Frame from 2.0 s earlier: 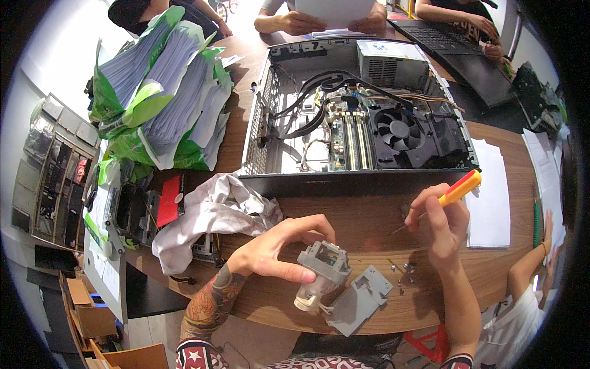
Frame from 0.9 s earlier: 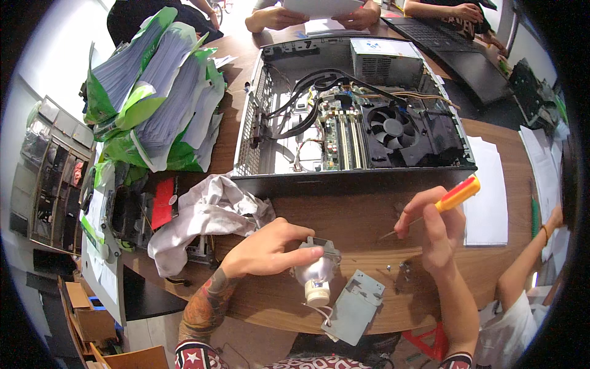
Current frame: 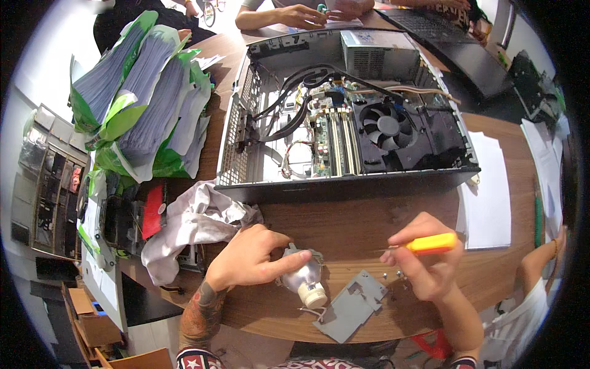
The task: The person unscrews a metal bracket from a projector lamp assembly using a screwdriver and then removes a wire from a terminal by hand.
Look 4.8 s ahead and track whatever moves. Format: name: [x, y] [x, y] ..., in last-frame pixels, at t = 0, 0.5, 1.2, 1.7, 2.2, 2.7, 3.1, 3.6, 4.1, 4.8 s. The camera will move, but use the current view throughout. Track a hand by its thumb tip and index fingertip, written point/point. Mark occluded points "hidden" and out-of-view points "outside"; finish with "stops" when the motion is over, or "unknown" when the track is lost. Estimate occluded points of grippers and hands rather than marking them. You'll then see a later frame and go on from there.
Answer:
projector lamp assembly: [303, 276] [292, 265] [294, 266] [295, 262] [299, 260] [302, 255] [305, 251] [307, 249] [310, 252] [305, 258]
yellow and red screwdriver: [411, 245] [387, 254] [382, 262] [380, 262] [377, 266] [376, 261] [374, 260] [375, 261] [385, 252] [382, 264]
left hand: [307, 257]/[277, 263] [292, 247]/[269, 253] [295, 242]/[272, 252] [297, 241]/[276, 250] [301, 237]/[279, 247] [302, 235]/[279, 245] [301, 231]/[279, 242] [301, 230]/[284, 237] [307, 236]/[283, 237] [302, 242]/[277, 245]
right hand: [388, 253]/[391, 241] [381, 259]/[390, 246] [374, 271]/[383, 258] [372, 269]/[382, 258] [371, 267]/[384, 276] [377, 256]/[386, 273] [375, 263]/[390, 269] [373, 265]/[389, 269] [396, 239]/[405, 259] [379, 268]/[410, 279]

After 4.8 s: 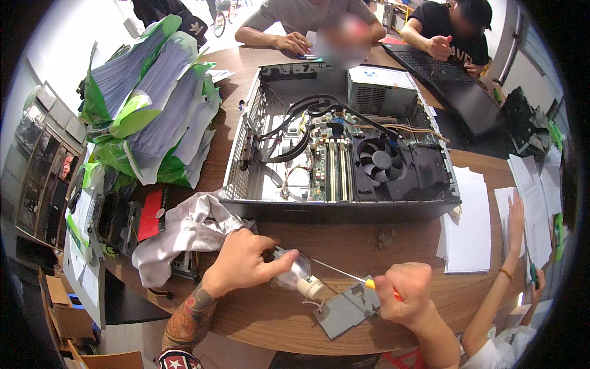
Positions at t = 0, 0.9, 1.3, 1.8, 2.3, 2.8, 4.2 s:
yellow and red screwdriver: [367, 282] [366, 281] [366, 277] [367, 273] [366, 274] [369, 269] [370, 264]
left hand: [294, 258]/[270, 259] [288, 255]/[272, 249] [287, 253]/[272, 247] [288, 254]/[273, 243] [289, 252]/[273, 246] [287, 252]/[268, 252] [289, 252]/[266, 254]
right hand: [365, 286]/[393, 296] [361, 286]/[385, 292] [363, 285]/[382, 281] [364, 283]/[377, 269] [362, 282]/[371, 266] [369, 275]/[376, 254] [368, 273]/[380, 252]

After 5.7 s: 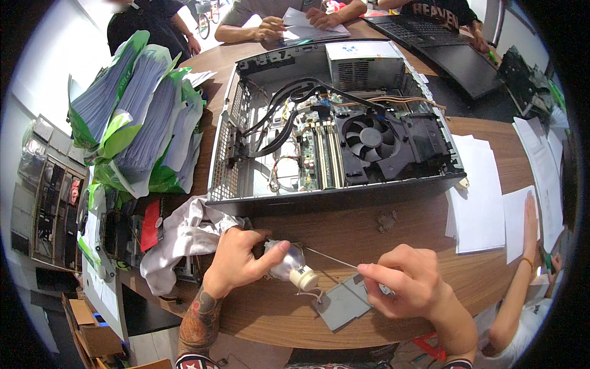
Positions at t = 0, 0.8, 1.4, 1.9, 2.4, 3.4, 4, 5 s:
right hand: [368, 280]/[360, 266] [371, 280]/[367, 267] [372, 281]/[368, 267] [371, 282]/[368, 269] [371, 283]/[368, 271] [367, 295]/[354, 286] [367, 291]/[356, 273] [363, 284]/[362, 276]

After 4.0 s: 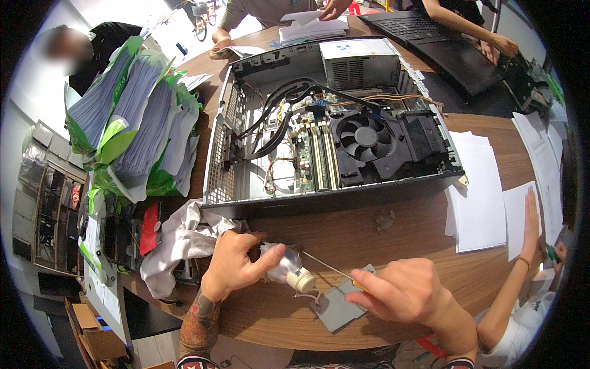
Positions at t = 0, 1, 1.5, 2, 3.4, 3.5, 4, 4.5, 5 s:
projector lamp assembly: [286, 266] [285, 268] [285, 267] [285, 268] [292, 267] [291, 268] [293, 269] [292, 281] [296, 290]
yellow and red screwdriver: [355, 281] [353, 278] [351, 278] [361, 274] [363, 266] [362, 266] [380, 267] [388, 264] [387, 262]
left hand: [282, 251]/[265, 249] [281, 255]/[266, 246] [281, 255]/[266, 244] [280, 254]/[266, 246] [287, 252]/[262, 256] [289, 253]/[261, 259] [290, 256]/[269, 241] [289, 286]/[311, 268] [300, 289]/[316, 275]
right hand: [365, 292]/[353, 275] [361, 286]/[359, 277] [366, 288]/[356, 280] [369, 284]/[359, 266] [369, 274]/[363, 259] [370, 275]/[363, 262] [384, 272]/[378, 255] [389, 266]/[389, 252] [389, 266]/[393, 253]

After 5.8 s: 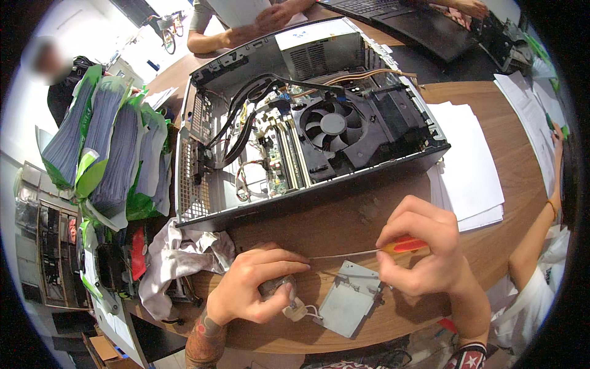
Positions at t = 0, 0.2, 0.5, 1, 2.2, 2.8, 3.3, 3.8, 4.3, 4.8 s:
projector lamp assembly: [283, 293] [283, 293] [280, 288] [275, 277] [274, 275] [277, 276] [281, 276] [284, 280] [282, 289] [284, 284]
yellow and red screwdriver: [381, 250] [380, 249] [383, 244] [373, 257] [349, 267] [352, 265] [355, 274] [357, 268] [367, 274] [359, 269]
left hand: [288, 290]/[303, 270] [288, 291]/[303, 271] [277, 292]/[296, 254] [264, 267]/[280, 254] [261, 263]/[278, 252] [264, 262]/[279, 252] [264, 263]/[275, 254] [267, 271]/[277, 256] [270, 279]/[268, 268] [275, 278]/[268, 263]
right hand: [383, 253]/[389, 244] [384, 252]/[388, 244] [385, 248]/[390, 237] [376, 259]/[380, 251] [353, 272]/[354, 262] [356, 269]/[356, 260] [349, 275]/[363, 278] [358, 270]/[368, 277] [361, 279]/[368, 274] [360, 277]/[361, 279]

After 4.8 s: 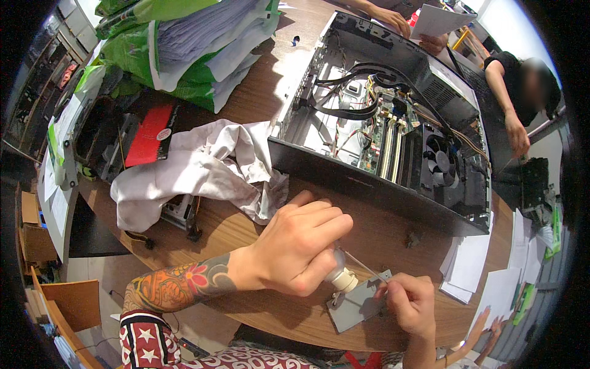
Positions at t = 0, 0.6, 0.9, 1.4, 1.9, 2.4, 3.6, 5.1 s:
projector lamp assembly: [336, 268] [333, 260] [332, 257] [335, 257] [333, 254] [333, 253] [330, 250] [329, 248]
yellow and red screwdriver: [383, 280] [390, 278] [390, 283] [399, 281] [396, 272] [395, 269] [394, 266] [389, 271]
left hand: [327, 256]/[331, 238] [334, 255]/[335, 234] [333, 256]/[339, 231] [330, 251]/[336, 230] [327, 249]/[334, 227] [324, 247]/[330, 227] [326, 243]/[330, 229] [320, 243]/[329, 223]
right hand: [382, 288]/[378, 290] [381, 281]/[391, 276] [380, 285]/[395, 274] [393, 293]/[416, 269] [401, 275]/[413, 259] [408, 273]/[414, 253] [391, 278]/[412, 258] [394, 277]/[406, 260]

